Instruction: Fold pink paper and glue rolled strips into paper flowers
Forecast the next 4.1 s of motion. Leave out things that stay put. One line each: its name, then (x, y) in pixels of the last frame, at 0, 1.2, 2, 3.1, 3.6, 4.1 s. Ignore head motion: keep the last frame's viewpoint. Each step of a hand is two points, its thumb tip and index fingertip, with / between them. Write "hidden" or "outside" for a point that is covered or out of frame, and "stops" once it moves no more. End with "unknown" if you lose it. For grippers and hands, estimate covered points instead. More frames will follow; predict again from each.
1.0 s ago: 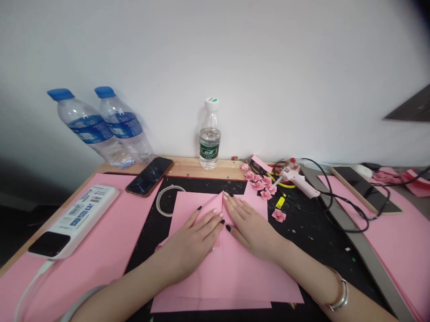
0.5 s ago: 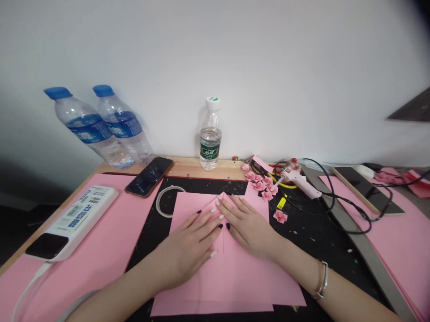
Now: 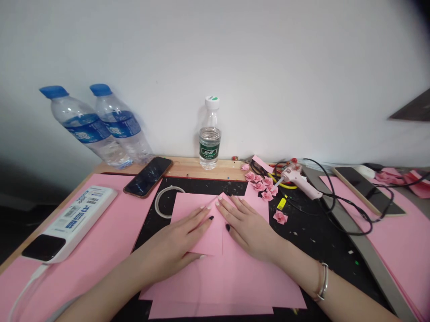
left hand: (195, 248)/(214, 221) (205, 251)/(222, 236) (206, 249)/(223, 236) (209, 257)/(227, 239) (214, 239)/(219, 214) (220, 235)/(224, 209)
right hand: (232, 226)/(217, 206) (231, 226)/(217, 206) (230, 227)/(217, 207) (223, 220)/(217, 197) stops

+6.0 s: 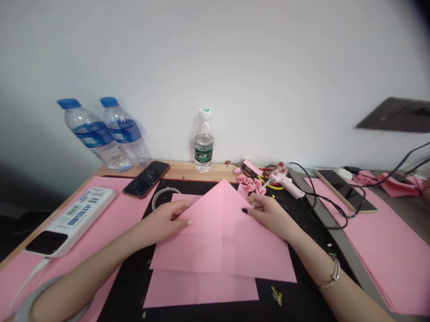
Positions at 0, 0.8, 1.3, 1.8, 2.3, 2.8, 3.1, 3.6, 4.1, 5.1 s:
folded pink paper sheet: (223, 240) (224, 227) (219, 233) (223, 236) (223, 236) (221, 238) (221, 237) (221, 237) (217, 237) (214, 238)
left hand: (194, 221)/(200, 211) (193, 220)/(197, 194) (188, 222)/(198, 210) unknown
right hand: (243, 210)/(246, 211) (258, 208)/(244, 199) (257, 217)/(259, 220) (261, 218)/(268, 219) (261, 217)/(265, 224) (260, 219)/(248, 209) (261, 221)/(247, 208) (264, 229)/(250, 208) (255, 214)/(259, 221) (255, 235)/(238, 213)

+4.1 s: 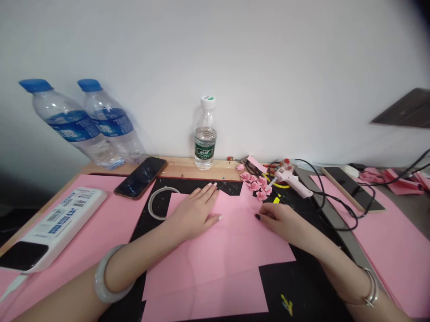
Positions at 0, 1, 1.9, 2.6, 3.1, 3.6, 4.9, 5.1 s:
folded pink paper sheet: (220, 241) (218, 243) (217, 245) (215, 247) stops
left hand: (221, 215)/(219, 192) (219, 212)/(214, 189) (218, 212)/(214, 191) (212, 203)/(213, 190) (212, 203)/(215, 190) (212, 208)/(216, 192) (215, 204)/(217, 190) (217, 205)/(217, 190)
right hand: (261, 215)/(266, 224) (264, 242)/(244, 216) (256, 262)/(227, 233) (233, 260)/(219, 238) (229, 258)/(219, 238) (227, 258)/(218, 238) stops

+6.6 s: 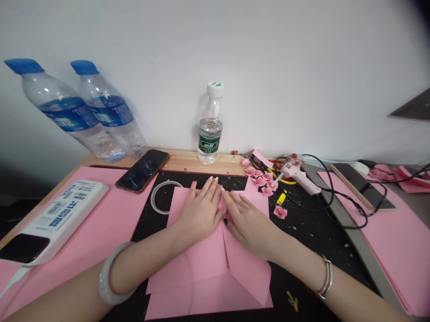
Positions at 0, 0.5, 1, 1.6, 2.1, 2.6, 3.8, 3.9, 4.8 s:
folded pink paper sheet: (221, 246) (221, 246) (221, 248) (223, 249) (222, 244) (229, 236) (233, 239) stops
left hand: (224, 206)/(222, 187) (225, 207)/(221, 186) (224, 207)/(222, 185) (226, 209)/(230, 191) (213, 195)/(215, 176) (203, 206)/(198, 201) (202, 217)/(212, 196) (202, 216)/(212, 196) (204, 232)/(219, 205)
right hand: (230, 218)/(222, 193) (230, 216)/(220, 193) (243, 241)/(235, 210) (269, 264)/(263, 264) (231, 203)/(238, 212) (243, 197)/(242, 188) (220, 201)/(223, 178) (221, 200)/(224, 178) (225, 199)/(217, 180)

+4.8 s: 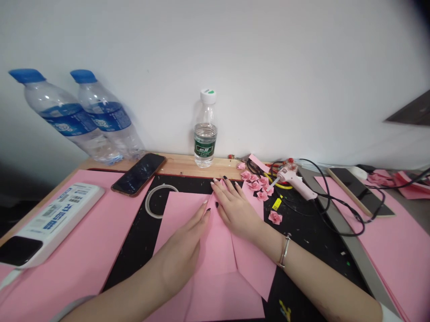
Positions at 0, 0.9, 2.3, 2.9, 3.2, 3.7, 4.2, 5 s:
left hand: (197, 237)/(213, 210) (214, 199)/(224, 185) (190, 223)/(185, 222) (196, 241)/(217, 211) (199, 243)/(213, 215) (216, 259)/(236, 230) (226, 235)/(232, 212) (222, 236)/(233, 218)
right hand: (220, 203)/(212, 184) (223, 201)/(222, 175) (222, 202)/(220, 181) (222, 202)/(221, 184) (222, 202)/(221, 181) (226, 200)/(218, 180) (231, 198)/(217, 186) (232, 200)/(218, 182)

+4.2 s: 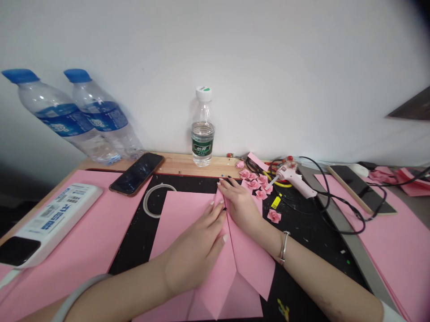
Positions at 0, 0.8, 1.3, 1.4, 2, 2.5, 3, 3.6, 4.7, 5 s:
left hand: (224, 234)/(230, 211) (220, 235)/(231, 217) (219, 236)/(230, 219) (218, 236)/(230, 219) (219, 235)/(232, 218) (219, 236)/(231, 220) (222, 237)/(230, 219) (221, 234)/(228, 213) (220, 224)/(223, 202) (217, 235)/(222, 211)
right hand: (230, 196)/(215, 185) (230, 199)/(217, 181) (231, 194)/(221, 175) (232, 193)/(223, 173) (222, 196)/(219, 179) (231, 198)/(220, 178) (229, 196)/(215, 183) (228, 196)/(216, 180) stops

